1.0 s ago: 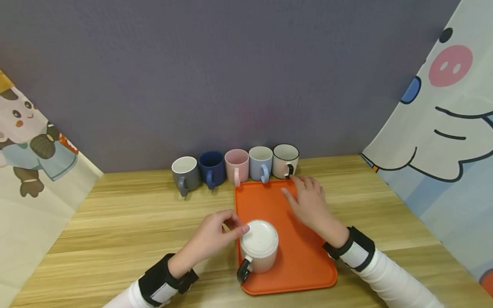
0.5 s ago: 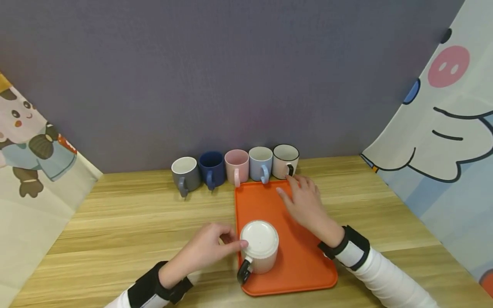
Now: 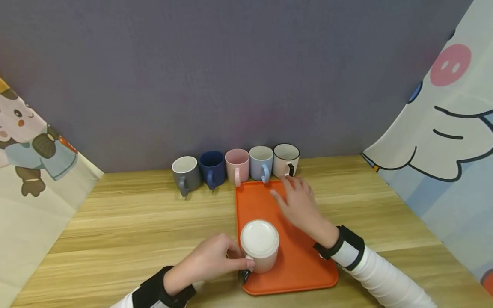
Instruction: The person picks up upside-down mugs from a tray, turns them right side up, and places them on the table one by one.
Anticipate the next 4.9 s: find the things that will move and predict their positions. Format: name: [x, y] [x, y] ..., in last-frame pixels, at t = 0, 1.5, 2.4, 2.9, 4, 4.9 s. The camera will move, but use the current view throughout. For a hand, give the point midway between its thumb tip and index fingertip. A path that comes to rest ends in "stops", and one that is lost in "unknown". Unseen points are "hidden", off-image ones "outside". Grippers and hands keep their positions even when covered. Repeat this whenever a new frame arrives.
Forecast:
white ribbed mug with black handle: [260, 246] [260, 244] [254, 206] [249, 183] [252, 160] [255, 149]
left hand: [248, 271] [250, 266] [244, 222] [242, 201] [249, 179] [254, 169]
right hand: [277, 185] [277, 186] [279, 182] [277, 179] [268, 189] [266, 173]

